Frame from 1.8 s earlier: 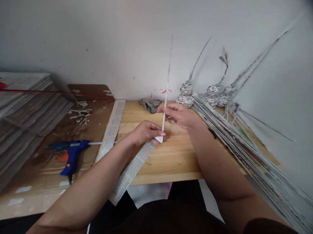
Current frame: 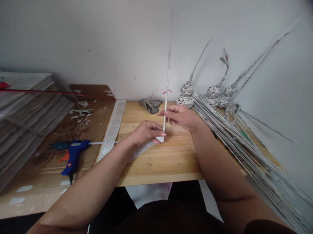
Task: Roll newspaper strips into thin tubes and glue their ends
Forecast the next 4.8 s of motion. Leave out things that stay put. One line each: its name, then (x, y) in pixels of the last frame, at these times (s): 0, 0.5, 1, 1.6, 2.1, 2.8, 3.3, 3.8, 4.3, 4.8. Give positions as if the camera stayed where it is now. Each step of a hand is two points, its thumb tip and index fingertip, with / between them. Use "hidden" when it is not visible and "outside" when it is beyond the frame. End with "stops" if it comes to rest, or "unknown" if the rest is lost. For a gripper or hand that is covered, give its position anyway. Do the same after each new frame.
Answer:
rolled newspaper tube: (167, 90) (171, 86) (170, 84) (171, 80) (172, 77) (175, 75) (177, 73) (177, 73) (174, 73) (176, 71)
right hand: (163, 112)/(160, 115) (163, 112)/(165, 115) (163, 110)/(162, 114) (164, 109)/(166, 114) (164, 110)/(163, 114) (166, 109)/(163, 114) (166, 109)/(170, 113) (165, 108)/(166, 112) (165, 113)/(164, 116) (161, 122)/(163, 123)

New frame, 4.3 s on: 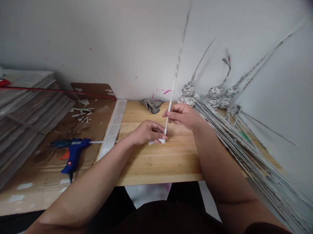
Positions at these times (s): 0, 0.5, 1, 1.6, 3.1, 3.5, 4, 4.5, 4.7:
rolled newspaper tube: (177, 73) (178, 71) (211, 71) (195, 108) (178, 122) (174, 122) (169, 147) (169, 157) (172, 154)
left hand: (168, 138)/(166, 135) (167, 138)/(166, 135) (161, 122)/(157, 119) (146, 105)/(144, 105) (140, 104)/(141, 105) (135, 100)/(135, 101) (134, 99)/(135, 101) (136, 102)/(137, 103) (138, 103)/(139, 103)
right hand: (166, 114)/(165, 116) (162, 123)/(164, 123) (163, 111)/(165, 112) (161, 104)/(163, 108) (156, 116)/(156, 117) (156, 115)/(159, 119) (148, 123)/(149, 130) (148, 131)/(148, 135) (151, 135)/(153, 137)

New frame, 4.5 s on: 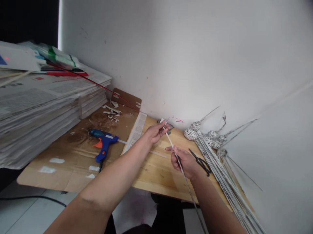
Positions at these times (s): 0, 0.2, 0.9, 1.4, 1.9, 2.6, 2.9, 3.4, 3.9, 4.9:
rolled newspaper tube: (183, 173) (186, 171) (183, 177) (185, 182) (185, 182) (187, 186) (185, 185) (182, 184) (183, 178) (183, 180)
right hand: (173, 147)/(167, 150) (173, 151)/(170, 154) (174, 156)/(169, 158) (174, 157)/(170, 158) (171, 161)/(171, 159) (181, 167)/(174, 180) (176, 159)/(172, 166) (172, 155)/(169, 162) (170, 152)/(168, 158) (171, 142)/(166, 149)

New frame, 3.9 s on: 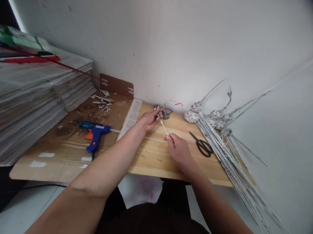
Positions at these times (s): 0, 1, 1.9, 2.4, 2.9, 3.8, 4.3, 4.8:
rolled newspaper tube: (181, 161) (181, 163) (173, 162) (172, 161) (172, 159) (176, 162) stops
left hand: (159, 108)/(162, 110) (159, 106)/(161, 111) (152, 102)/(156, 110) (150, 102)/(154, 110) (150, 102)/(154, 110) (151, 101)/(154, 110) (148, 101)/(152, 109) (147, 102)/(151, 109)
right hand: (167, 137)/(166, 143) (167, 127)/(162, 134) (159, 127)/(158, 135) (160, 124)/(158, 132) unknown

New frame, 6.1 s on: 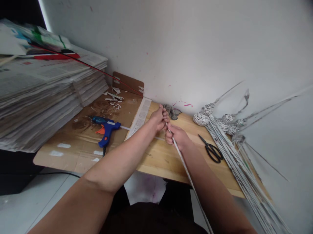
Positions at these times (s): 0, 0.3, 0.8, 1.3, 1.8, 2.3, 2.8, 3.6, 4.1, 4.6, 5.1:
right hand: (167, 123)/(165, 131) (165, 125)/(168, 131) (167, 127)/(164, 134) (173, 134)/(166, 142) (169, 138)/(166, 140) (166, 128)/(165, 134) (166, 127)/(166, 129) (167, 122)/(165, 129) (168, 122)/(166, 130) (167, 122)/(164, 130) (170, 129)/(166, 137)

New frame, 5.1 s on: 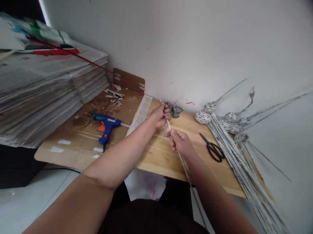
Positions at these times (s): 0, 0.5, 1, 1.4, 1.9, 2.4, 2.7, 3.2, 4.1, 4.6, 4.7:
rolled newspaper tube: (183, 164) (197, 176) (190, 216) outside outside (137, 229) (135, 221) (130, 221) (107, 212) (108, 207) (109, 206)
blue hot glue gun: (108, 125) (108, 125) (108, 125) (108, 125) (108, 125) (108, 125) (108, 125) (108, 125) (105, 125) (105, 131) (106, 131)
left hand: (163, 100)/(166, 106) (172, 103)/(176, 111) (153, 135)/(159, 145) (140, 185)/(146, 179) (115, 187)/(124, 180) (108, 179)/(115, 172) (106, 175)/(112, 171) (107, 176)/(110, 171) (75, 174)/(75, 173) (73, 171)/(70, 172) (72, 171)/(68, 172)
right hand: (171, 127)/(166, 134) (188, 144)/(177, 148) (175, 184)/(167, 191) (150, 201)/(147, 215) (125, 203)/(128, 208) (115, 188)/(117, 199) (116, 174)/(118, 175) (100, 166)/(103, 170) (100, 133)/(109, 138) (103, 139)/(103, 139) (105, 141)/(105, 141)

